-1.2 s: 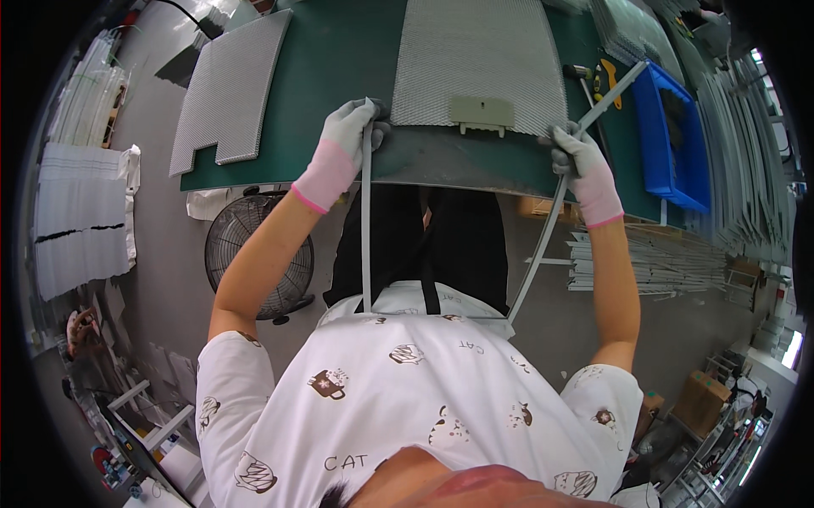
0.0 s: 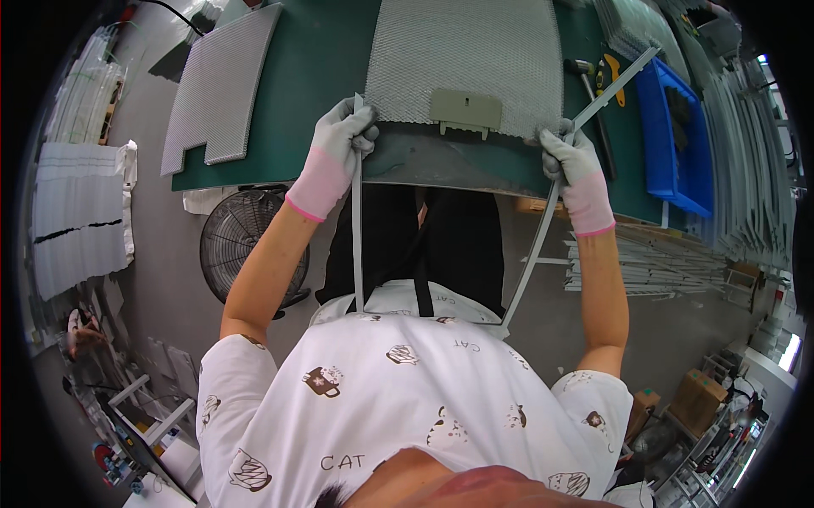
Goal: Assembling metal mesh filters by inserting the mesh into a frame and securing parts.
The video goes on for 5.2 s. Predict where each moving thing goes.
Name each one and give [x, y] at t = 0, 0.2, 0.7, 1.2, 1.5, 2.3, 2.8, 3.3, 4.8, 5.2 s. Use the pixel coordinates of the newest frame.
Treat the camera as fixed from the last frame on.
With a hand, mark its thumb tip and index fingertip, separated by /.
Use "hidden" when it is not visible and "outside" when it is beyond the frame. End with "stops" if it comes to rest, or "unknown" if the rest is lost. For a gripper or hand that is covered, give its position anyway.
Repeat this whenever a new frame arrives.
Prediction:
silver mesh sheet with beige latch: [464, 61] [462, 60] [458, 62] [449, 55] [455, 55] [455, 62] [430, 69] hidden [464, 29] [465, 45]
bent metal frame strip: [432, 321] [432, 322] [435, 320] [448, 312] [449, 313] [437, 319] [449, 316] [500, 119] [459, 93] [458, 96]
left hand: [370, 111]/[372, 107] [365, 109]/[371, 106] [366, 102]/[372, 104] [358, 100]/[358, 102] [362, 101]/[359, 104] [374, 98]/[382, 98] [322, 124]/[330, 105] outside [336, 29]/[331, 18] [350, 41]/[351, 33]
right hand: [544, 128]/[550, 128] [544, 125]/[548, 125] [540, 123]/[537, 124] [527, 107]/[519, 112] [527, 108]/[519, 110] [533, 125]/[524, 111] [536, 113]/[526, 83] outside [613, 68]/[613, 61] [580, 80]/[583, 74]

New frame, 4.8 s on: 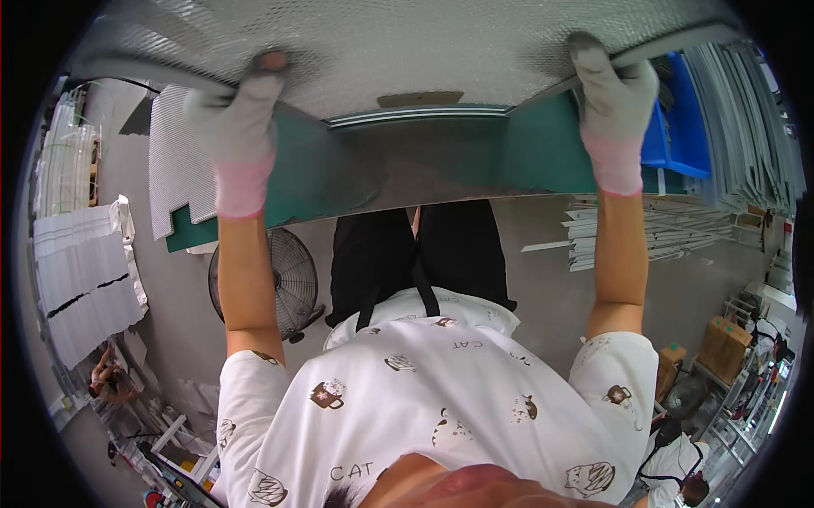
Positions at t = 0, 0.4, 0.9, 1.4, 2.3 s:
silver mesh sheet with beige latch: [413, 36] [418, 50] [421, 4] [416, 14] [412, 22]
bent metal frame strip: [417, 114] [419, 114] [430, 124] [421, 108] [413, 105]
left hand: [276, 74]/[268, 64] [297, 79]/[296, 70] [294, 77]/[300, 70] [217, 57]/[203, 30] [196, 29]/outside
right hand: [583, 50]/[582, 38] [548, 68]/[551, 59] outside outside [642, 18]/outside

